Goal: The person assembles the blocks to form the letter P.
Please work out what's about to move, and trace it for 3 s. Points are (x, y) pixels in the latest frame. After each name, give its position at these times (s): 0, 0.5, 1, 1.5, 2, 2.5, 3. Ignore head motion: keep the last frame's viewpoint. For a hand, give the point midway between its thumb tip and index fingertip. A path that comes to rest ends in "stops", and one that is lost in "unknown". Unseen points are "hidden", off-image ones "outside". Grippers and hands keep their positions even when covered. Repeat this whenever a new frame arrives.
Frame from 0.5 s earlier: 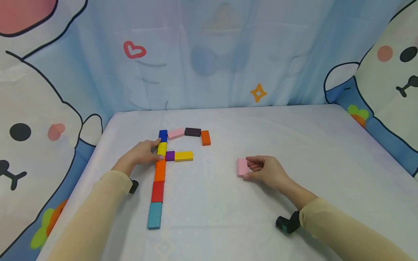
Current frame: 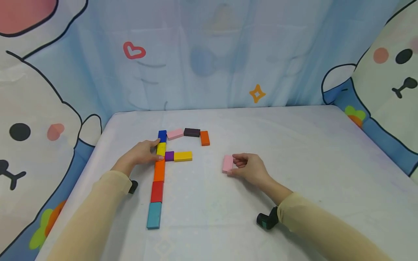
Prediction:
pink rectangular block: (228, 164) (213, 159) (206, 156) (202, 153) stops
right hand: (241, 163) (228, 159) (219, 156) (215, 154) stops

